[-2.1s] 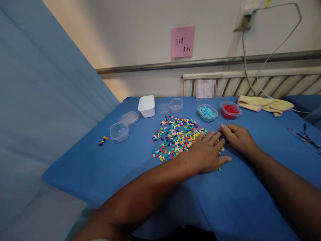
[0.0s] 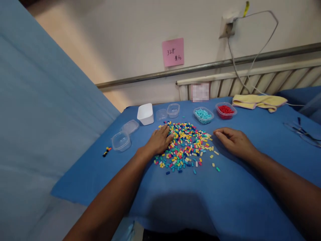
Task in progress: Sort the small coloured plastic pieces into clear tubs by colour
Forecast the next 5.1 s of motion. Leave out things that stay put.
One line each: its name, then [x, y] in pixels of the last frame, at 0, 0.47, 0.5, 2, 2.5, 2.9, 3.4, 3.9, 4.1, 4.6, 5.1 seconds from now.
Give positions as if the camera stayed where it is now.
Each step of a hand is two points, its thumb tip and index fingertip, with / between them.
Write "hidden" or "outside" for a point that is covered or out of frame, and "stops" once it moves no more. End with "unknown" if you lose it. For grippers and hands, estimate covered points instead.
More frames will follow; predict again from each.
pile of mixed coloured plastic pieces: [184, 145] [180, 138] [180, 138] [179, 141] [175, 139] stops
left hand: [174, 136]/[171, 128] [191, 149]/[189, 137] [189, 149]/[187, 137] [165, 133]/[166, 130] [156, 129]/[157, 130] [155, 131]/[157, 132] [157, 131]/[158, 130] [156, 128]/[157, 129] stops
right hand: [215, 134]/[211, 136] [213, 140]/[205, 139] [213, 139]/[206, 138] [216, 140]/[211, 140] [216, 141]/[212, 141] [217, 142]/[212, 141] [216, 142]/[211, 141] [215, 139]/[210, 140] [214, 144]/[212, 146] [217, 155]/[216, 152] [217, 149]/[212, 146]

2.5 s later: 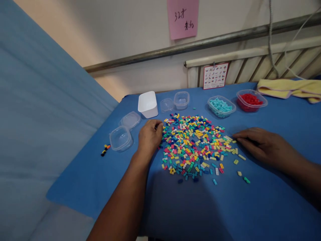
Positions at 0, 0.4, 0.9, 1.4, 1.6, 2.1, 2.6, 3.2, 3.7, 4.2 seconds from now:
right hand: [239, 141]/[231, 140] [240, 142]/[232, 140] [238, 141]/[230, 140] [239, 138]/[231, 138] [238, 146]/[233, 147] [242, 159]/[238, 154] [242, 152]/[233, 146] [241, 157]/[234, 154] [239, 163]/[233, 157] [238, 152]/[228, 149]

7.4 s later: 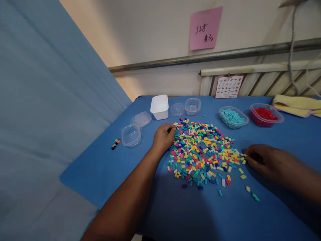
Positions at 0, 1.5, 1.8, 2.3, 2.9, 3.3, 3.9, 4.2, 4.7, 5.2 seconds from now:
small clear plastic tub: [193, 106] [193, 106] [193, 106] [193, 106] [193, 106] [193, 106] [193, 106] [199, 102] [205, 115] [203, 109]
white plastic tub: [160, 106] [160, 106] [160, 106] [159, 97] stops
left hand: [174, 129]/[177, 130] [173, 129]/[176, 130] [170, 121]/[171, 120] [174, 119]/[175, 115] [172, 118]/[168, 122] [176, 122]/[168, 117] [184, 112]/[185, 106] [190, 112]/[195, 111] [191, 123]/[192, 123] [192, 116]/[196, 116]

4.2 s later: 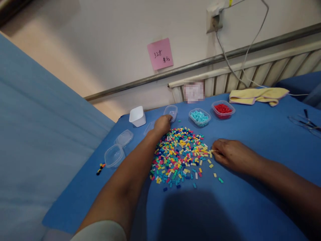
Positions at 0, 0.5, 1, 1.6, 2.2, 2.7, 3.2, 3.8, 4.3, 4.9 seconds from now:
small clear plastic tub: [171, 113] [175, 123] [175, 118] [213, 129] [218, 134] [218, 134] [217, 137] [217, 138] [217, 138] [216, 136]
pile of mixed coloured plastic pieces: [178, 154] [178, 154] [178, 154] [178, 154] [178, 154] [178, 154] [178, 154] [178, 154] [177, 152] [178, 147]
few pale yellow plastic pieces: [212, 151] [211, 151] [212, 151] [233, 117] [221, 127] [215, 139] stops
left hand: [168, 123]/[172, 120] [169, 133]/[170, 132] [169, 126]/[173, 125] [215, 143]/[218, 140] [189, 134]/[191, 131] [147, 137]/[148, 135] [150, 139]/[153, 137] [161, 143]/[163, 140] [176, 155]/[178, 143] [199, 141]/[200, 145]
right hand: [214, 152]/[216, 156] [214, 152]/[216, 156] [215, 152]/[217, 156] [230, 119]/[233, 124] [223, 129]/[223, 129] [225, 128]/[220, 123] [222, 130]/[220, 132] [229, 126]/[228, 132] [225, 128]/[226, 135] [226, 127]/[225, 134]

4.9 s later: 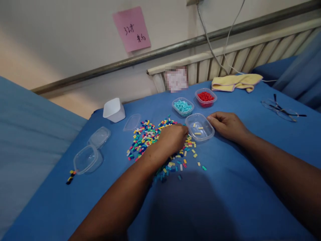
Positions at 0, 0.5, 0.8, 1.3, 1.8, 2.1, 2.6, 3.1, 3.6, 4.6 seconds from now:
left hand: [183, 135]/[184, 138] [183, 139]/[186, 141] [182, 139]/[183, 142] [178, 136]/[185, 135] [186, 140]/[184, 143] [183, 134]/[182, 136] [186, 139]/[189, 141] [182, 149]/[182, 151] [197, 163]/[198, 170] [170, 127]/[173, 127]

